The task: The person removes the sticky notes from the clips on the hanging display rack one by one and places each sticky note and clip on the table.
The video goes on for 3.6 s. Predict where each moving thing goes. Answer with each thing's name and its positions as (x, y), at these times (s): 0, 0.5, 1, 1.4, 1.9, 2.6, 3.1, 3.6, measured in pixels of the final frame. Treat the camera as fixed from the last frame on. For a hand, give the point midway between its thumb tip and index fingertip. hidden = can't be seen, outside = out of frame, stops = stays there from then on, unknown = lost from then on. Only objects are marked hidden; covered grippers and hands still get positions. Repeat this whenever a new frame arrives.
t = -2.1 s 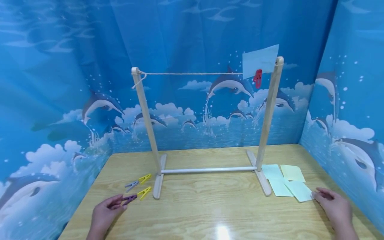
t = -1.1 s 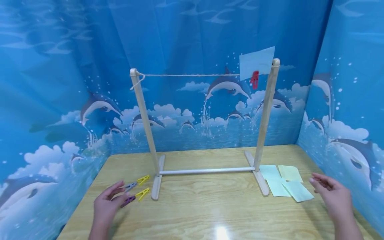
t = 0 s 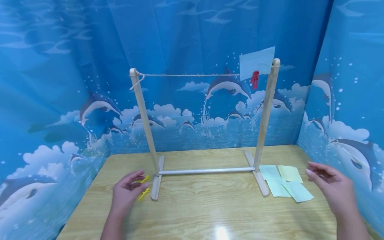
left hand: (145, 177) (159, 168) (174, 157) (186, 149) (201, 140) (213, 127) (228, 114) (243, 101)
right hand: (307, 166) (304, 159) (306, 148) (305, 140) (299, 126) (292, 102) (282, 84) (275, 64)

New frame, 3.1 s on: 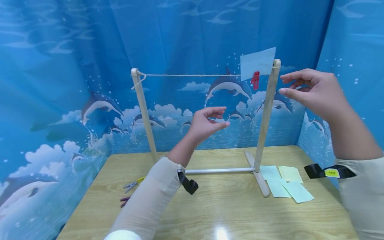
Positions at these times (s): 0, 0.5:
left hand: (228, 114) (243, 102)
right hand: (282, 84) (275, 65)

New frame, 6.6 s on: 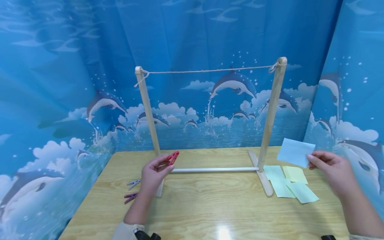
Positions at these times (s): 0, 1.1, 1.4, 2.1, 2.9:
red clothespin: (173, 158) (138, 172) (130, 177) (115, 187) (118, 191)
blue sticky note: (296, 153) (307, 168) (307, 175) (309, 179) (311, 185)
left hand: (171, 161) (137, 176) (128, 180) (111, 192) (113, 195)
right hand: (307, 157) (319, 169) (321, 173) (322, 176) (328, 183)

